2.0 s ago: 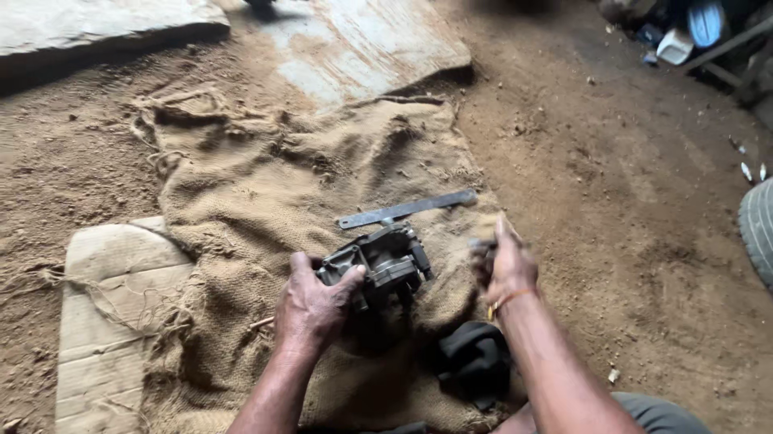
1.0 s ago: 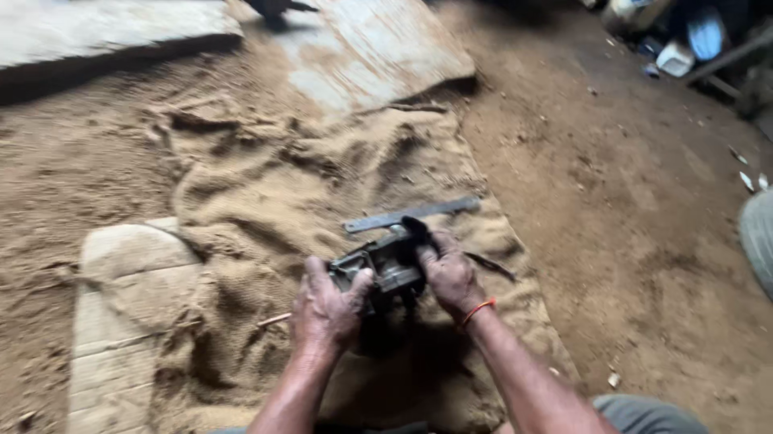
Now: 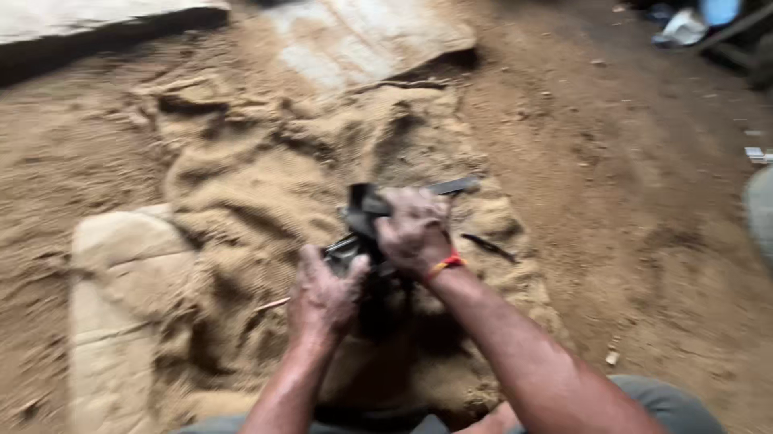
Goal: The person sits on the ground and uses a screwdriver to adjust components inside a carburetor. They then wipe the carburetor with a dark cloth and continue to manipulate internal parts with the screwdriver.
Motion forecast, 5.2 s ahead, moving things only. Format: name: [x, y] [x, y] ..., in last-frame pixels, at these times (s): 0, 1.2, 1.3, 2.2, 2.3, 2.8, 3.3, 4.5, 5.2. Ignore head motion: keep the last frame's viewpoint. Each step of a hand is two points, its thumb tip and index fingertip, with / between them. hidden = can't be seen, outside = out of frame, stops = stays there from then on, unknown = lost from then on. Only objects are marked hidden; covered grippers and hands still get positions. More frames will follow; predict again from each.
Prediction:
dark cloth: [365, 207] [370, 224] [379, 236] [410, 233] [384, 243] [374, 296] [435, 246] [416, 260] [416, 250]
left hand: [365, 259]/[317, 252] [362, 255]/[325, 256] [363, 255]/[323, 255] [353, 238]/[323, 249] [352, 237]/[321, 248] [351, 246]/[321, 255] [355, 237]/[328, 246] [348, 243]/[318, 248] [348, 240]/[318, 252]
right hand: [379, 219]/[380, 201] [388, 242]/[374, 196] [393, 251]/[381, 205] [412, 233]/[420, 220] [390, 248]/[396, 230] [400, 278]/[387, 265] [393, 255]/[391, 234] [391, 273]/[398, 238] [404, 268]/[404, 251]

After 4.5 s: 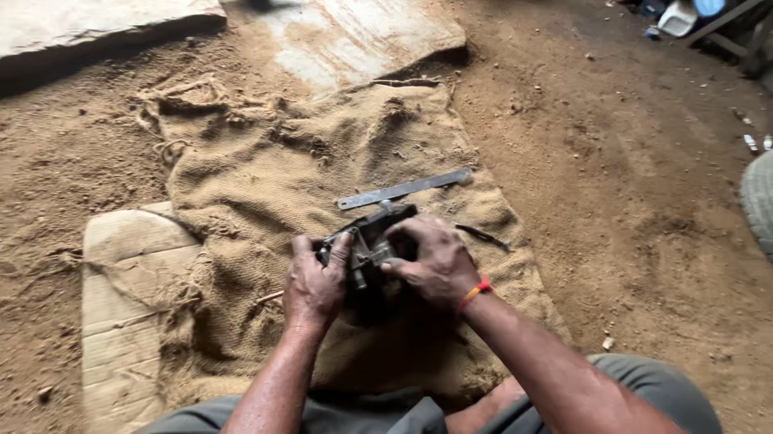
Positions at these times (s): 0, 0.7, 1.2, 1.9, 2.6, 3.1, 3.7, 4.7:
metal carburetor: [366, 251] [370, 252] [354, 257] [369, 256] [380, 247] [381, 247] [385, 253] [389, 254]
dark cloth: [402, 244] [409, 235] [395, 240] [438, 239] [444, 232] [442, 234] stops
left hand: [346, 237]/[318, 243] [346, 234]/[318, 247] [345, 233]/[320, 244] [348, 241]/[320, 244] [421, 274]/[391, 262] [463, 288]/[434, 271] [571, 333]/[538, 307] [492, 289]/[464, 272]
right hand: [388, 265]/[394, 232] [400, 261]/[400, 244] [381, 274]/[369, 239] [404, 274]/[401, 236] [417, 263]/[401, 235] [422, 258]/[417, 228] [423, 262]/[426, 249] [428, 263]/[425, 243]

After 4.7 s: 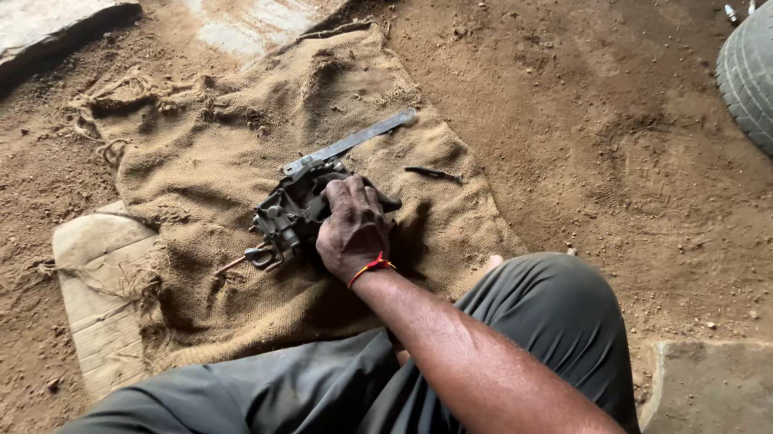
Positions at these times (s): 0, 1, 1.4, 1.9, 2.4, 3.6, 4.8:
metal carburetor: [294, 215] [312, 207] [307, 205] [298, 212] [285, 227] [306, 209] [289, 220]
dark cloth: [344, 190] [334, 184] [336, 194] [303, 190] [302, 169] [321, 215] [347, 207]
left hand: [374, 228]/[360, 217] [291, 207]/[278, 189] [279, 204]/[273, 191] [273, 202]/[276, 189] [266, 198]/[284, 188] [261, 203]/[272, 196] [285, 211]/[273, 201]
right hand: [337, 215]/[328, 197] [349, 210]/[333, 199] [351, 180]/[330, 162] [304, 236]/[290, 224] [261, 212]/[258, 178] [317, 192]/[309, 180] [280, 171]/[284, 166]

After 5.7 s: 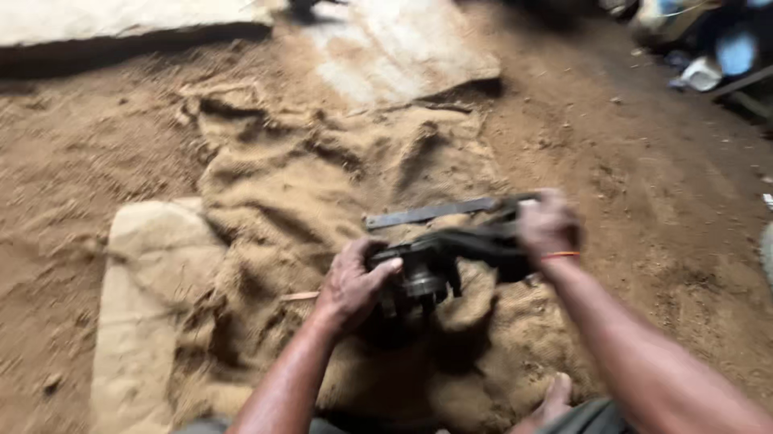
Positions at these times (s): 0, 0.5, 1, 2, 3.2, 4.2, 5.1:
metal carburetor: [413, 275] [410, 280] [421, 269] [421, 267] [419, 263] [422, 248] [418, 266]
dark cloth: [493, 241] [463, 234] [487, 269] [479, 277] [486, 356] stops
left hand: [392, 264]/[380, 245] [395, 261]/[389, 242] [397, 258]/[392, 240] [396, 259]/[385, 242] [396, 250]/[387, 236] [382, 233]/[383, 223] [399, 253]/[388, 234]
right hand: [521, 201]/[526, 193] [437, 229]/[433, 219] [486, 207]/[478, 210] [474, 239]/[472, 236] [457, 266]/[447, 280] [485, 266]/[467, 255] [451, 269]/[454, 287]

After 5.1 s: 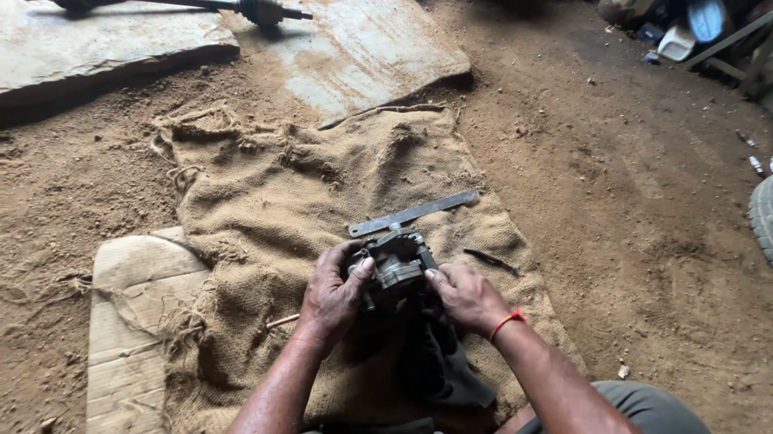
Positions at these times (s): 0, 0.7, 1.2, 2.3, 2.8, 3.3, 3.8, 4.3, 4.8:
metal carburetor: [394, 271] [397, 264] [390, 251] [381, 260] [398, 266] [405, 263] [408, 261] [408, 262] [416, 274]
left hand: [369, 261]/[359, 243] [372, 256]/[362, 241] [395, 282]/[348, 219] [310, 287]/[291, 240] [311, 287]/[298, 286] [342, 274]/[347, 284] [346, 285]/[350, 280] [351, 286]/[353, 269] [358, 295]/[358, 276]
right hand: [428, 271]/[435, 288] [431, 269]/[445, 291] [462, 235]/[427, 276] [434, 263]/[432, 248] [452, 258]/[445, 248] [461, 259]/[453, 251] [461, 257]/[455, 247] [462, 254]/[455, 244] [471, 255]/[462, 253]

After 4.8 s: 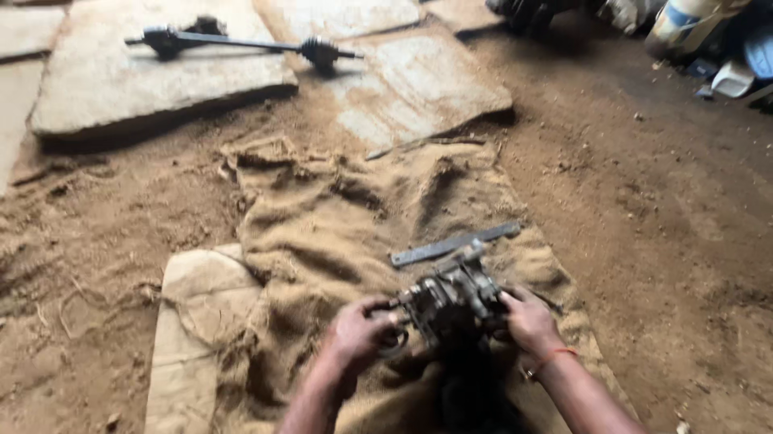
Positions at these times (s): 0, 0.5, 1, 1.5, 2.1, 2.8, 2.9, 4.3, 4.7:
metal carburetor: [449, 304] [496, 295] [487, 303] [464, 306] [435, 303] [431, 309] [431, 309] [424, 303] [423, 306]
left hand: [394, 321]/[394, 303] [374, 285]/[377, 258] [379, 284]/[387, 294] [371, 286]/[378, 292] [359, 289]/[357, 309] [356, 285]/[354, 303] [355, 285]/[353, 302] [352, 287]/[351, 308] [349, 288]/[349, 305]
right hand: [505, 288]/[496, 286] [562, 258]/[516, 261] [549, 261]/[518, 256] [511, 277]/[481, 273] [481, 281]/[450, 278] [484, 284]/[478, 277] [478, 287]/[473, 279] [506, 260]/[502, 256] [488, 275]/[462, 277]

